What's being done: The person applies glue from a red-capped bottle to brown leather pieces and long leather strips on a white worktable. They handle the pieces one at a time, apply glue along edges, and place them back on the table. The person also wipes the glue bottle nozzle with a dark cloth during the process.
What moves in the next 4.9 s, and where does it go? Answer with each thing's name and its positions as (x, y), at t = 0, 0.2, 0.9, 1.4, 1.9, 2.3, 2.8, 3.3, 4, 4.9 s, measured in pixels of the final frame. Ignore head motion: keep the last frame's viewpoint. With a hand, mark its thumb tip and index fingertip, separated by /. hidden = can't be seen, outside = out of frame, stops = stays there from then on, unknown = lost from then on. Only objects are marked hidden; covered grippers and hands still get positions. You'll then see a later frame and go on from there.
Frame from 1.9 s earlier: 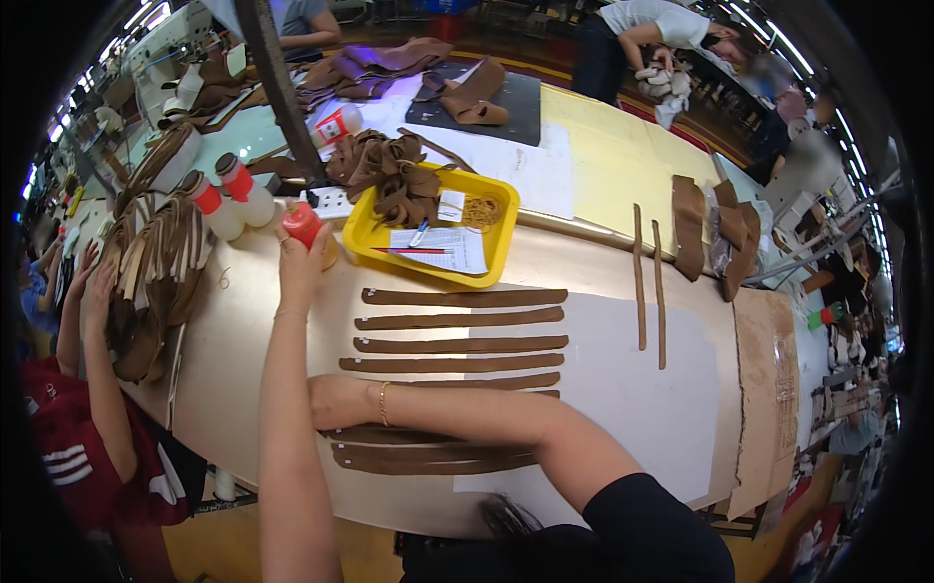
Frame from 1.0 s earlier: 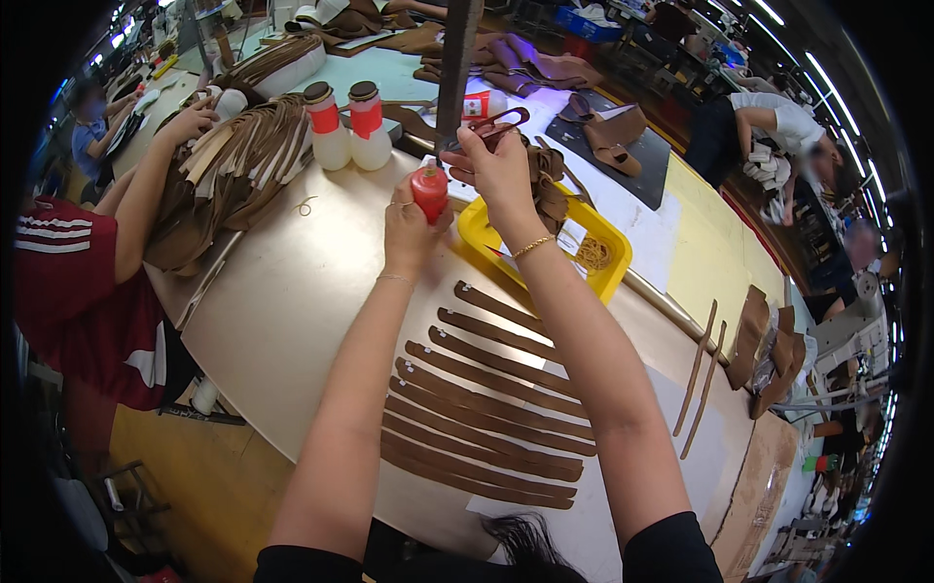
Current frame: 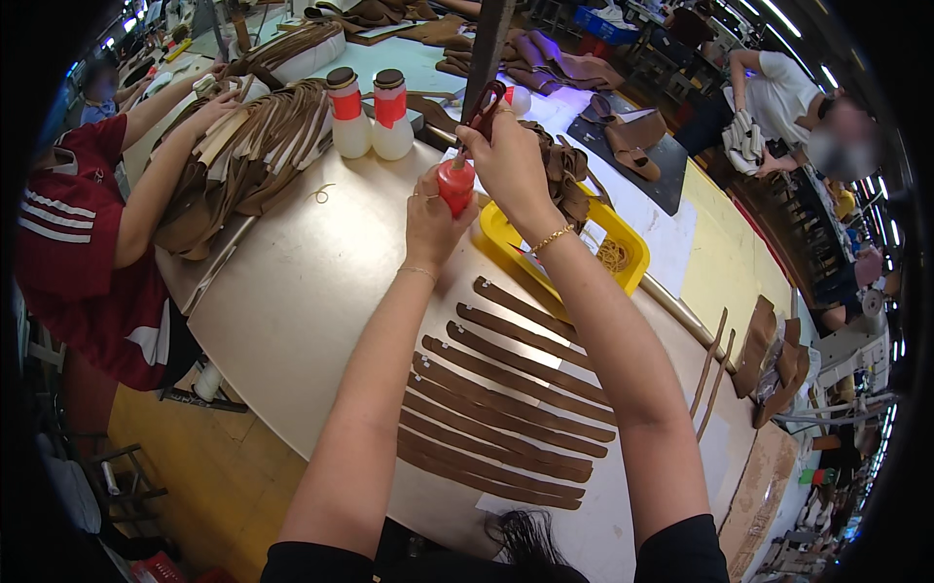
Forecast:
dark red thread snips: (480, 117) (478, 116) (329, 226) (348, 281) stops
left hand: (474, 199)/(444, 165) (473, 199)/(441, 166) (468, 193)/(431, 166) (452, 184)/(415, 157) (427, 190)/(376, 149) (530, 324)/(535, 301) outside outside/(771, 555) (689, 411)/(709, 377) (745, 469)/(714, 450)
right hand: (464, 129)/(483, 125) (462, 133)/(481, 127) (326, 267)/(333, 247) (411, 331)/(416, 308) (655, 484)/(653, 476) (717, 488)/(716, 482) (732, 498)/(737, 493) (740, 485)/(743, 481) (768, 435)/(779, 430) (750, 491)/(766, 480)

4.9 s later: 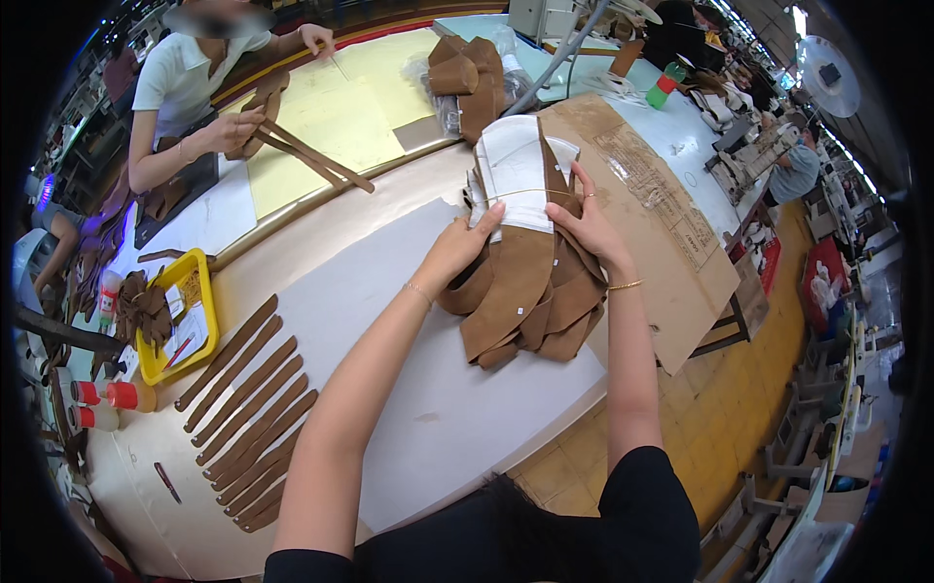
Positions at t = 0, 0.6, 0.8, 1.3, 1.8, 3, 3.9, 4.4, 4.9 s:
bundle of brown and white leather pieces: (525, 245) (527, 239) (537, 241) (556, 268) (567, 277) (572, 277) (554, 265) (547, 298) (551, 262)
rubber band: (522, 192) (533, 185) (555, 190) (613, 144) (568, 122) hidden (266, 322) (178, 286) hidden
left hand: (502, 206)/(474, 224) (521, 201)/(502, 218) (544, 211)/(526, 204) (558, 267)/(536, 221) (548, 282)/(565, 235) (572, 294)/(588, 256) (546, 208)/(527, 192) (572, 226)/(561, 207) (532, 212)/(502, 191)
right hand: (547, 208)/(573, 167) (549, 187)/(555, 188) (581, 199)/(594, 200) (695, 117)/(689, 135) (560, 98)/(568, 118) (655, 62)/(652, 64) (349, 261)/(356, 253) (193, 294)/(196, 268) (624, 279)/(628, 249)

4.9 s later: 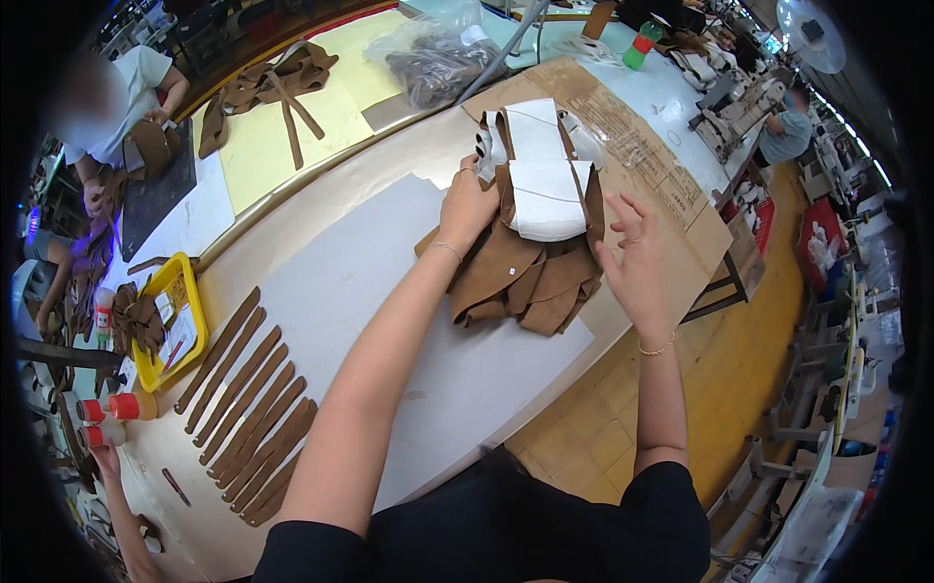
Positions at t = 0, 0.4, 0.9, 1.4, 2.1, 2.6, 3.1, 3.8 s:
bundle of brown and white leather pieces: (528, 226) (527, 212) (523, 220) (507, 221) (630, 230) (619, 232) (636, 228) (614, 277)
left hand: (505, 177)/(474, 160) (518, 170)/(470, 145) (493, 193)/(448, 186) (497, 136)/(477, 170) (630, 137)/(596, 157) (416, 321)/(416, 303) (284, 438)/(292, 416) (370, 398)/(329, 346)
right hand: (604, 237)/(605, 206) (589, 90)/(602, 75) (611, 192)/(590, 202) (567, 144)/(563, 164) (688, 166)/(687, 170) (672, 169)/(670, 177) (669, 131)/(666, 133) (776, 153)/(726, 101)

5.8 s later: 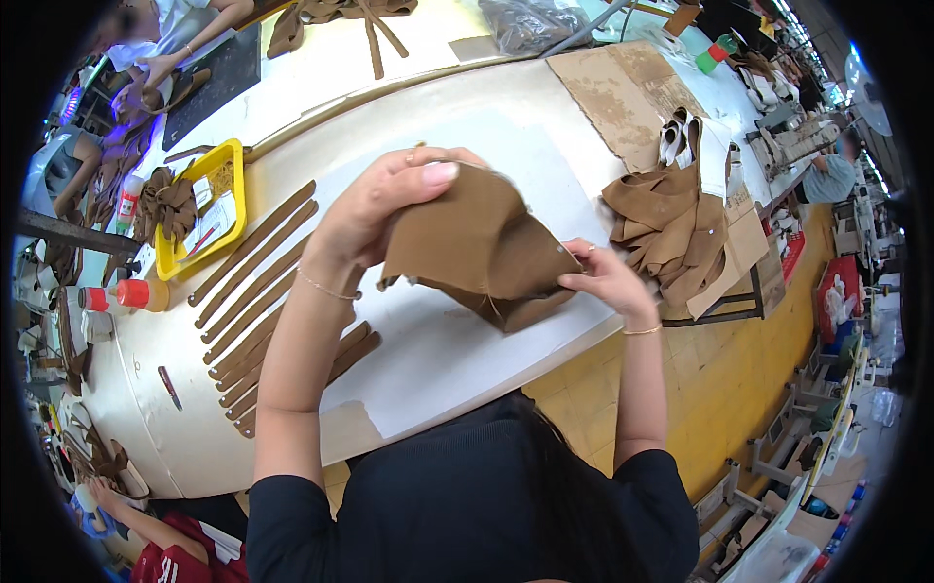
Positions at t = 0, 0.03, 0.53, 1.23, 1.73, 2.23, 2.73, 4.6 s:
red-capped glue bottle: (142, 294) (142, 294) (142, 294) (142, 294) (142, 294) (145, 289) (127, 315) (555, 156)
brown leather shoe upper: (474, 240) (474, 241) (539, 199) (511, 278) (485, 248) (471, 247) stops
brown leather shoe upper: (511, 299) (510, 303) (573, 252) (513, 271) (497, 245) (506, 245) stops
left hand: (438, 173)/(459, 188) (456, 167)/(479, 183) (369, 135)/(436, 136) (480, 374)/(466, 379) (472, 360)/(451, 361) (142, 280)/(115, 311) (109, 310)/(107, 302) (104, 303)/(89, 226)
right hand: (570, 275)/(559, 246) (557, 278)/(548, 251) (684, 211)/(667, 193) (553, 163)/(569, 188) (501, 145)/(510, 144) (531, 155)/(535, 148) (451, 201)/(458, 144) unknown

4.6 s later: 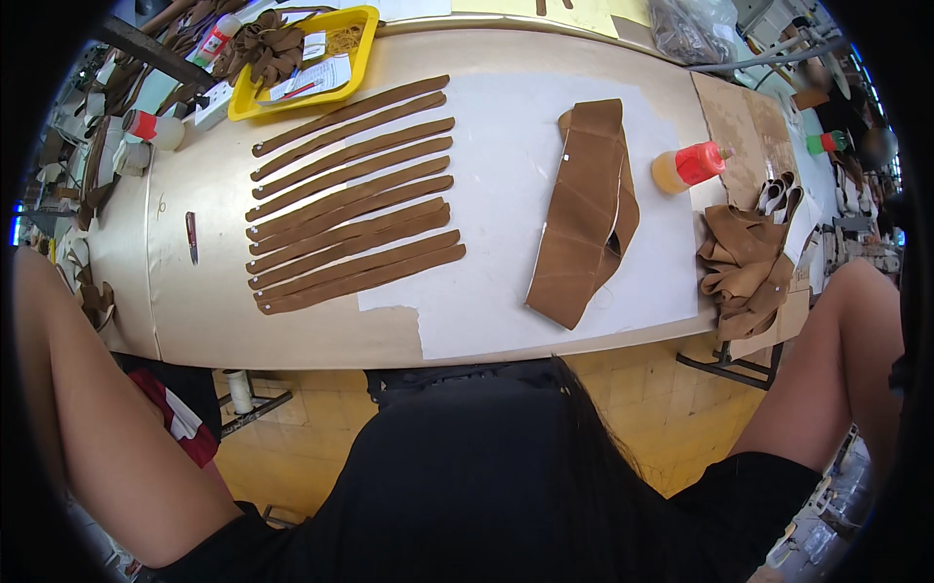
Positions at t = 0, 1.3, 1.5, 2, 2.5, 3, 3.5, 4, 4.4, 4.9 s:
brown leather shoe upper: (581, 214) (581, 214) (581, 214) (581, 214) (581, 214) (578, 206) (568, 209) (545, 209) (556, 192) (540, 197)
brown leather shoe upper: (619, 226) (619, 226) (619, 226) (619, 226) (619, 226) (616, 224) (614, 228) (647, 226) (716, 248) (688, 206)
left hand: (212, 47)/outside (296, 42)/outside (290, 35)/outside (297, 6)/outside outside (562, 199)/(545, 178) (541, 187)/(528, 189) (516, 180)/(536, 168) (539, 172)/(542, 141) (529, 219)/(536, 177)

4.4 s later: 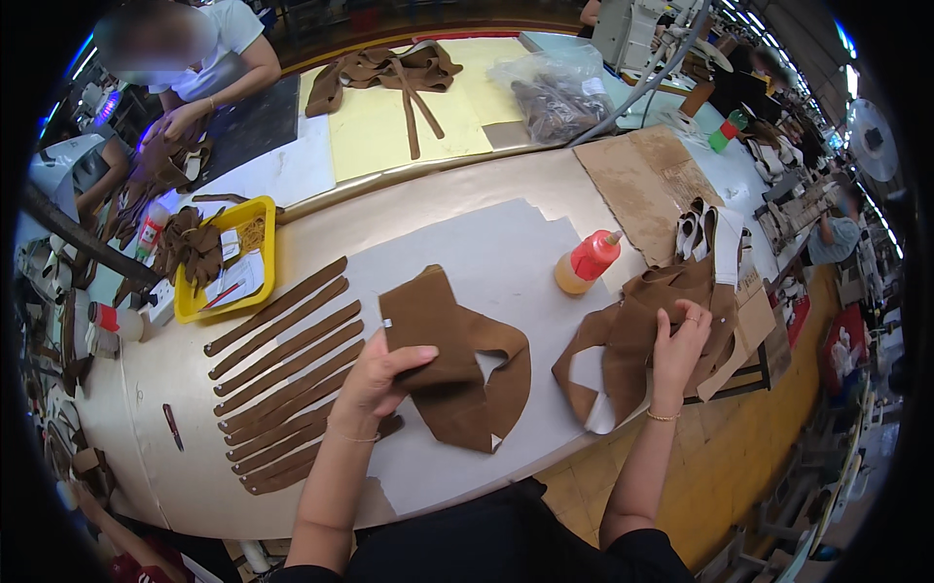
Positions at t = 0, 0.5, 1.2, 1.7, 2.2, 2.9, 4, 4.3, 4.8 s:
red-capped glue bottle: (588, 261) (582, 260) (636, 249) (607, 252) (560, 253) (554, 233) (543, 240) (545, 240) (566, 219)
brown leather shoe upper: (452, 357) (441, 366) (431, 364) (439, 366) (459, 363) (457, 365) (465, 368) stops
brown leather shoe upper: (620, 350) (549, 359) stops
left hand: (428, 350)/(429, 311) (432, 394)/(435, 347) (431, 396)/(430, 351) (430, 378)/(437, 344) (474, 375)/(472, 339) (474, 404)/(476, 354) (484, 421)/(482, 363) (486, 425)/(484, 365) (487, 437)/(489, 380)
right hand: (675, 303)/(685, 303) (629, 244)/(586, 251) (633, 267)/(666, 207) (622, 283)/(640, 212) (620, 227)/(552, 236) (626, 206)/(558, 204) (609, 201)/(539, 212) (614, 199)/(545, 207) (634, 223)/(598, 174)

